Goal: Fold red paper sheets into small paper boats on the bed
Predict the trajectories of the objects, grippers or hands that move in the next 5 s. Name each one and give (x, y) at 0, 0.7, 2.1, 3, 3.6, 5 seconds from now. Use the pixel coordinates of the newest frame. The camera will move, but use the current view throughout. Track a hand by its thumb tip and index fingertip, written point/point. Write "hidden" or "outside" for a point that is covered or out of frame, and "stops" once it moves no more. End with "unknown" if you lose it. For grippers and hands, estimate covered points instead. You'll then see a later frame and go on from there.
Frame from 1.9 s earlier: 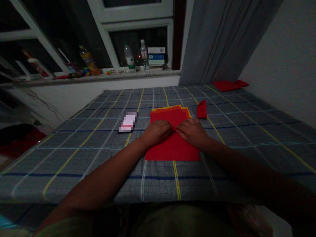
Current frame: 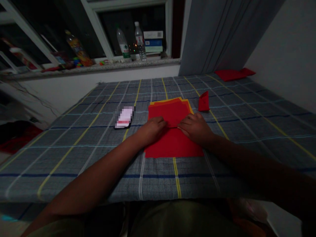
left hand: (165, 128)/(166, 128) (167, 132)/(167, 130) (176, 130)/(172, 131) (176, 133)/(171, 122) (165, 132)/(173, 118) (173, 128)/(171, 126)
right hand: (179, 127)/(178, 128) (182, 129)/(181, 131) (174, 126)/(178, 124) (174, 130)/(176, 124) (181, 129)/(174, 119) (174, 130)/(173, 122)

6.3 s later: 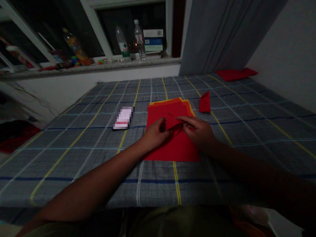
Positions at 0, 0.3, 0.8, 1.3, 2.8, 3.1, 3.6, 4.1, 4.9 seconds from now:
left hand: (173, 132)/(171, 122) (168, 127)/(171, 115) (175, 130)/(168, 119) (172, 124)/(171, 117) (171, 122)/(171, 118) (165, 117)/(164, 115) (163, 115)/(159, 119) (153, 116)/(150, 111) (170, 138)/(176, 126)
right hand: (183, 125)/(175, 118) (182, 126)/(173, 121) (174, 132)/(177, 122) (175, 132)/(176, 125) (178, 122)/(180, 127) (180, 120)/(181, 118) (181, 120)/(185, 125) (184, 123)/(187, 117) (184, 128)/(176, 126)

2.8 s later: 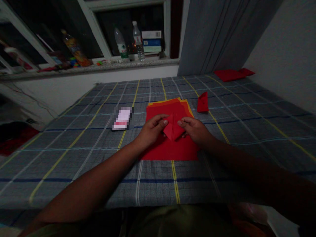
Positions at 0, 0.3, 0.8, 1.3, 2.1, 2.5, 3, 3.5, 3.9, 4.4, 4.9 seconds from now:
red paper boat: (173, 128) (170, 124) (170, 123) (169, 123) (173, 126) (175, 129) (173, 127) (173, 127) stops
left hand: (169, 122)/(169, 118) (164, 118)/(163, 115) (161, 116)/(157, 119) (151, 116)/(149, 111) (169, 138)/(175, 127) (167, 136)/(174, 132) (166, 133)/(170, 128) (165, 141)/(170, 129) (167, 143)/(171, 129) (168, 142)/(169, 133) (167, 142)/(163, 133)
right hand: (176, 122)/(179, 127) (178, 121)/(179, 118) (179, 120)/(184, 125) (182, 123)/(185, 118) (183, 128)/(175, 126) (182, 135)/(177, 134) (182, 129)/(178, 128) (184, 132)/(178, 130) (180, 134)/(174, 128) (178, 136)/(176, 129) (180, 135)/(180, 128)

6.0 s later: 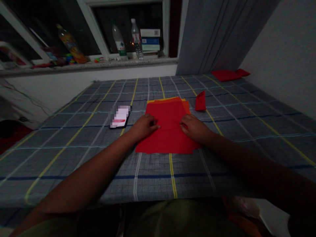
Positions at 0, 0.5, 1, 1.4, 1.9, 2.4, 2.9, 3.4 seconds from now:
red paper boat: (168, 125) (166, 124) (169, 126) (171, 126) (172, 126) (172, 129) (171, 127) (174, 120)
left hand: (160, 127)/(154, 127) (149, 124)/(152, 123) (165, 130)/(165, 125) (161, 127)/(164, 125) (165, 130)/(170, 129) (166, 126)/(165, 123) (169, 132)/(169, 123) (166, 125)/(171, 114)
right hand: (181, 126)/(179, 126) (180, 126)/(179, 127) (175, 130)/(173, 128) (181, 126)/(183, 127) (176, 128)/(173, 124) (176, 126)/(171, 124) (178, 127)/(171, 126) (170, 126)/(175, 131)

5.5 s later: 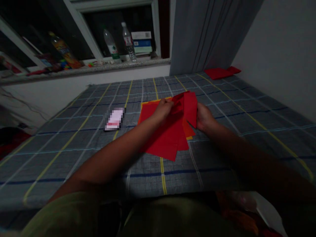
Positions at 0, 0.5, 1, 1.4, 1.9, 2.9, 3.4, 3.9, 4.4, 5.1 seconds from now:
red paper boat: (176, 105) (153, 124) (155, 118) (154, 119) (154, 119) (168, 122) (161, 125) (158, 126) (184, 96) (177, 90)
partly folded red paper sheet: (190, 109) (164, 128) (166, 124) (165, 126) (165, 126) (162, 142) (159, 141) (159, 141) (160, 134) (159, 128)
left hand: (174, 104)/(173, 101) (157, 121)/(157, 119) (155, 119)/(153, 110) (155, 122)/(150, 109) (155, 124)/(150, 110) (167, 133)/(168, 117) (157, 124)/(161, 122) unknown
right hand: (187, 100)/(184, 105) (164, 122)/(167, 126) (167, 120)/(169, 122) (165, 124)/(166, 122) (166, 126)/(165, 122) (168, 127)/(166, 124) (167, 120)/(167, 118) (171, 126)/(170, 125) (186, 105)/(184, 107) (171, 137)/(163, 123)

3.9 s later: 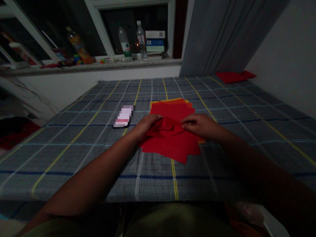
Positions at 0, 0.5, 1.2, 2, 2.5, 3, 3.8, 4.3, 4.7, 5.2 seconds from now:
red paper boat: (169, 126) (198, 96) (191, 91) stops
partly folded red paper sheet: (170, 140) (173, 134) (173, 128) (177, 134) (175, 135) (176, 130) stops
right hand: (182, 127)/(182, 126) (199, 107)/(196, 108) (184, 138)/(175, 123) (195, 127)/(188, 128) (177, 128)/(173, 123) (173, 138)/(170, 132) (163, 137)/(162, 125) stops

